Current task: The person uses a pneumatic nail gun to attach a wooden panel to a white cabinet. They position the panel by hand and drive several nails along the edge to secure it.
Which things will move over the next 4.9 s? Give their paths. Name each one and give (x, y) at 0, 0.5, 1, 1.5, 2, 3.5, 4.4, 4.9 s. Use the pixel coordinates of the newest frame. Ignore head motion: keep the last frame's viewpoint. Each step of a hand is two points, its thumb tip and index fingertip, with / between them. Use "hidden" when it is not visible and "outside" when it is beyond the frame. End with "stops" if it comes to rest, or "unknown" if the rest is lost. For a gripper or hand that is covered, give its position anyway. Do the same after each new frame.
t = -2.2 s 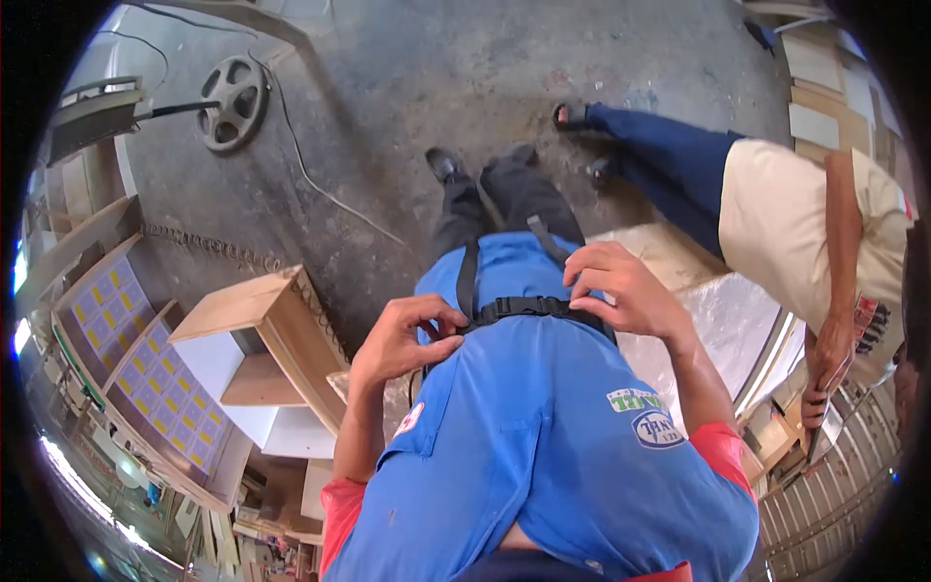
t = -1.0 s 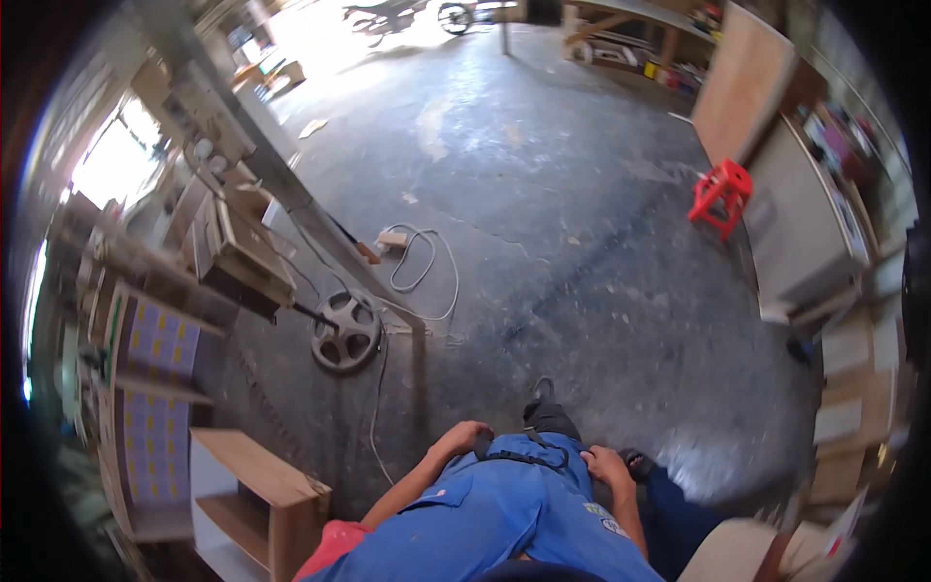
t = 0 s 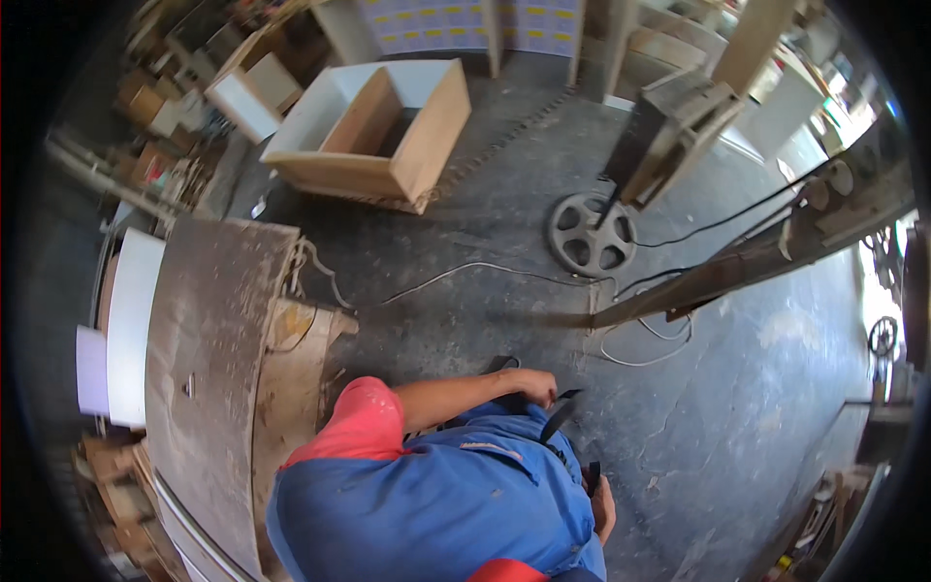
left hand: (547, 407)/(553, 407) (597, 419)/(589, 423) (704, 405)/(701, 402) (773, 385)/(768, 382) (804, 414)/(801, 413) (871, 460)/(872, 453) unknown
right hand: (584, 476)/(583, 474) (611, 463)/(610, 455) (736, 496)/(731, 494) (697, 512)/(690, 513) (743, 504)/(738, 506) (842, 503)/(839, 504) (829, 505)/(827, 507) (828, 506)/(826, 508)

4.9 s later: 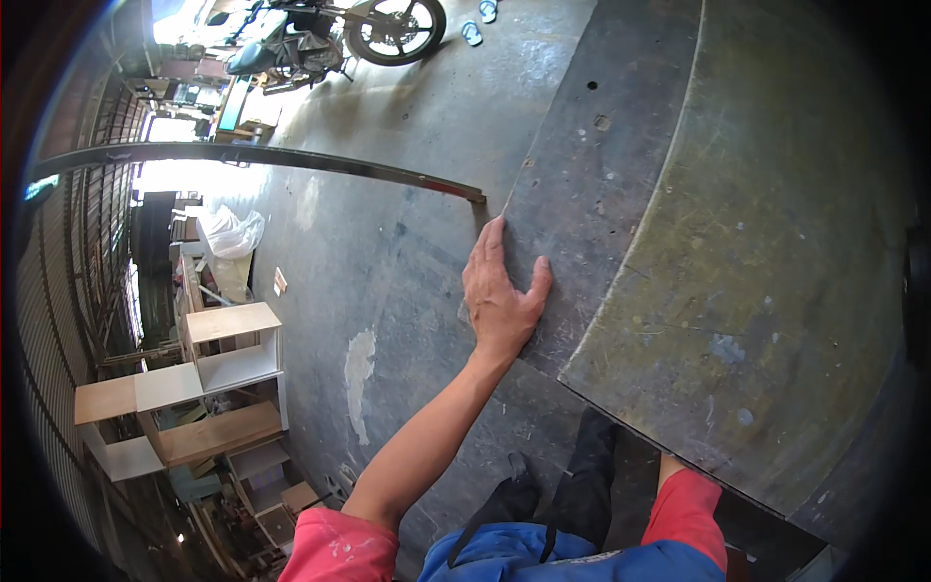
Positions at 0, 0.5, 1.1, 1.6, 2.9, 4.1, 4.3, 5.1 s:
left hand: (539, 262)/(497, 218) (541, 263)/(499, 220) (555, 249)/(512, 206) (509, 456)/(502, 432) outside (353, 574)/(357, 571) (360, 581)/(362, 580) outside
right hand: (671, 375)/(677, 374) (676, 373)/(683, 370) (662, 360)/(655, 349) (594, 457)/(585, 456) (329, 454)/(331, 448) (333, 538)/(334, 534) (332, 552)/(333, 549) (316, 562)/(318, 559)

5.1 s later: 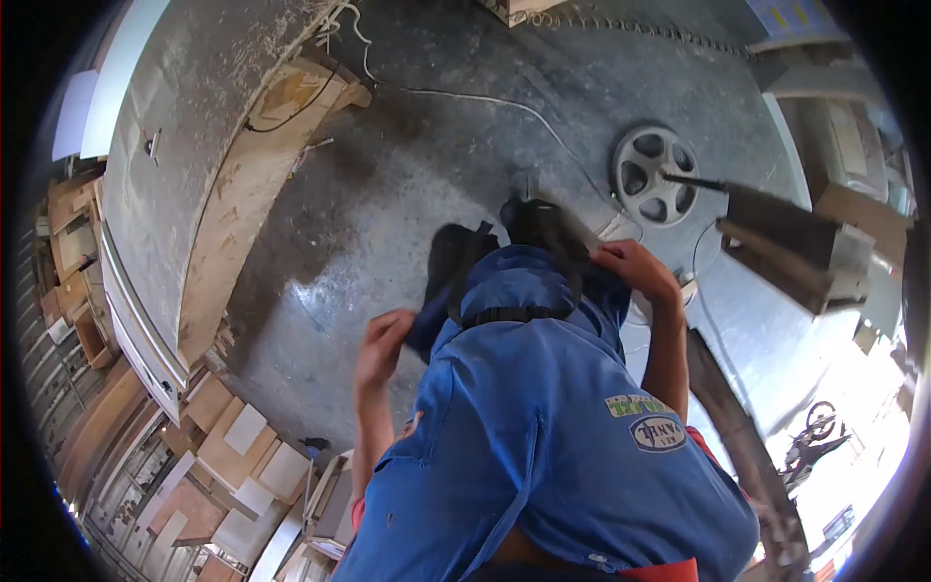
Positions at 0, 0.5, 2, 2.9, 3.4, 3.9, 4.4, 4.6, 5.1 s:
left hand: (406, 327)/(414, 329) (343, 173)/(350, 175) outside unknown
right hand: (599, 252)/(605, 262) (551, 120)/(550, 127) outside unknown

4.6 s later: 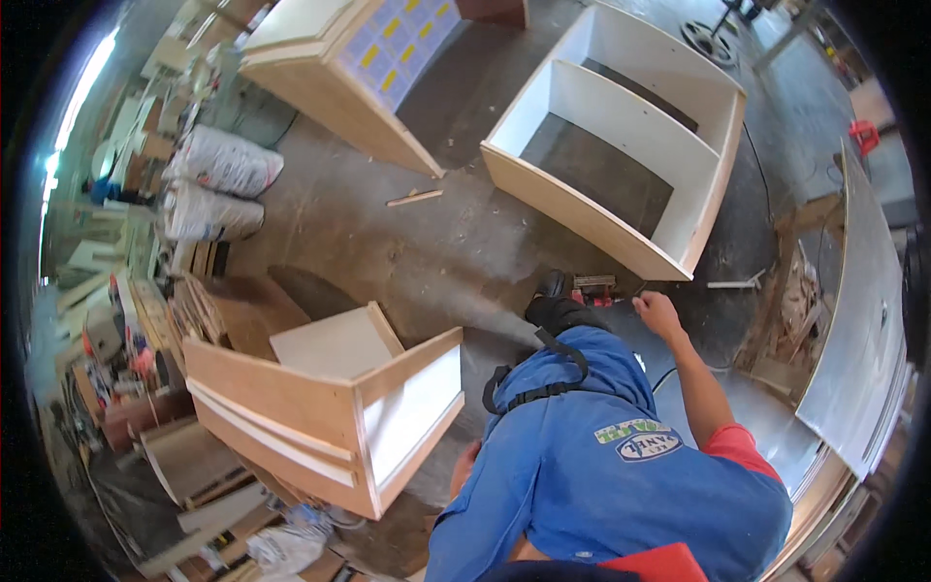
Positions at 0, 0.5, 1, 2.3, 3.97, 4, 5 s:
red pneumatic nail gun: (594, 291) (594, 291) (594, 291) (605, 311) (638, 335) (637, 336) (647, 326)
silver strip of nails: hidden hidden (549, 279) (511, 200) hidden hidden (637, 271)
left hand: (481, 454)/(482, 450) (448, 282)/(449, 280) (510, 306)/(517, 305) (500, 203)/(499, 202) (615, 314)/(634, 306) (615, 314)/(634, 306) (633, 269)/(647, 275)
right hand: (632, 302)/(639, 307) (544, 312)/(548, 314) (551, 294)/(543, 303) (585, 307)/(586, 305) (638, 344)/(632, 346) (638, 344)/(631, 346) (651, 345)/(645, 346)

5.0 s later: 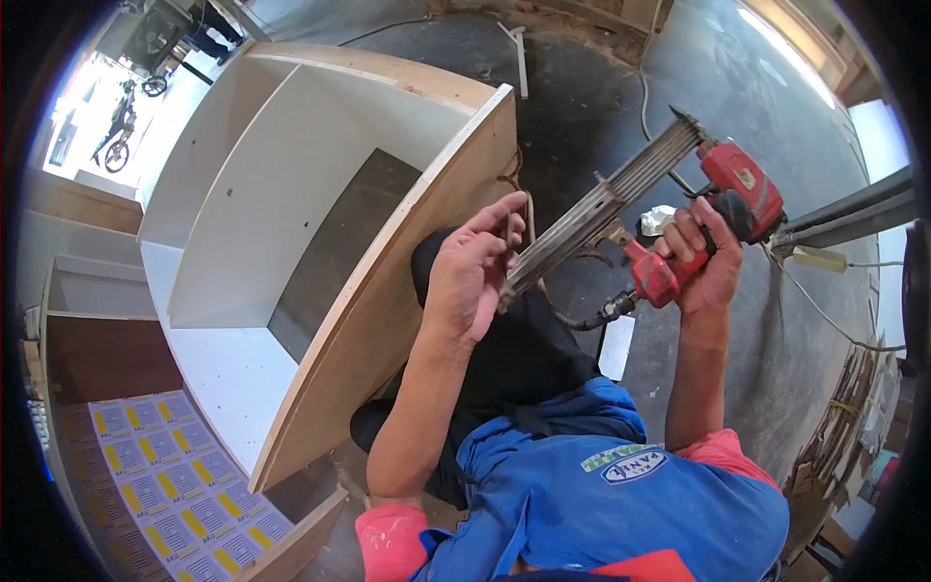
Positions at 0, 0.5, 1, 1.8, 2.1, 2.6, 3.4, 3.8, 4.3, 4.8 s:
red pneumatic nail gun: (681, 215) (672, 211) (676, 214) (677, 213) (677, 214) (668, 220) (684, 219) (675, 217) (686, 199) (708, 212)
silver strip of nails: (509, 228) (606, 164) (651, 132) (650, 135) hidden hidden (682, 160) (667, 149) hidden hidden
left hand: (501, 240)/(519, 199) (597, 167)/(596, 148) (652, 139)/(645, 135) (650, 137)/(642, 135) (650, 143)/(644, 141) (646, 156)/(630, 141) (493, 199)/(477, 165) (462, 271)/(456, 220) (520, 225)/(523, 190) (361, 432)/(364, 422)
right hand: (705, 203)/(707, 222) (692, 203)/(694, 223) (683, 209)/(684, 226) (681, 206)/(683, 222) (681, 207)/(682, 223) (678, 209)/(679, 224) (708, 205)/(711, 225) (704, 204)/(705, 228) (691, 193)/(690, 207) (706, 200)/(705, 197)

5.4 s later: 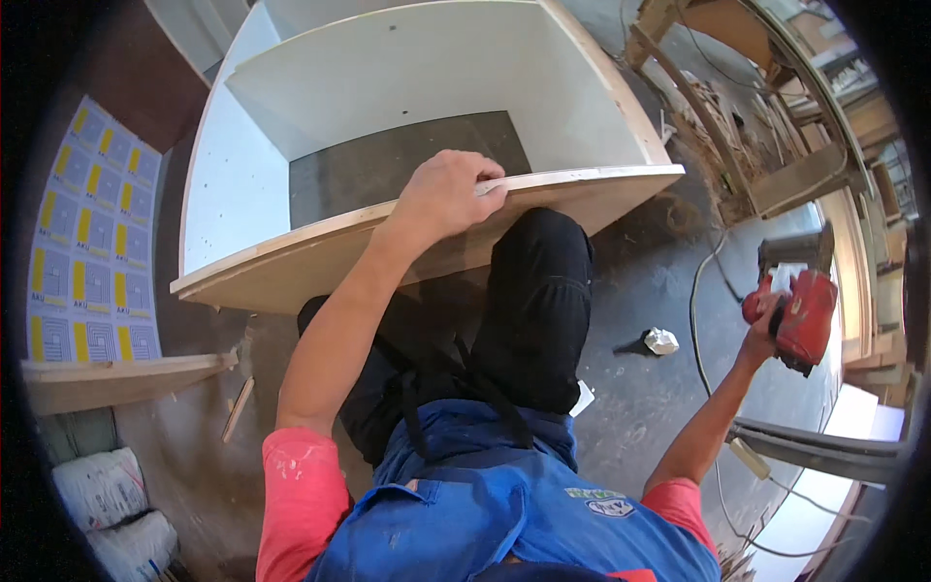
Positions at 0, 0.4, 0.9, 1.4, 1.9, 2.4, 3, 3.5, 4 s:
red pneumatic nail gun: (796, 298) (681, 308) (655, 316) (639, 326) (628, 329) (622, 328) (683, 286) (685, 165) (637, 137)
left hand: (498, 187)/(495, 175) (525, 191)/(514, 182) (459, 202)/(457, 189) (458, 200)/(455, 187) (457, 202)/(454, 190) (555, 186)/(551, 171) (555, 188)/(556, 171) stops
right hand: (775, 298)/(783, 289) (692, 300)/(697, 283) (659, 328)/(664, 297) (649, 335)/(653, 307) (639, 341)/(645, 311) (632, 349)/(639, 315) (694, 314)/(695, 273) (715, 202)/(707, 138) (669, 173)/(655, 114)

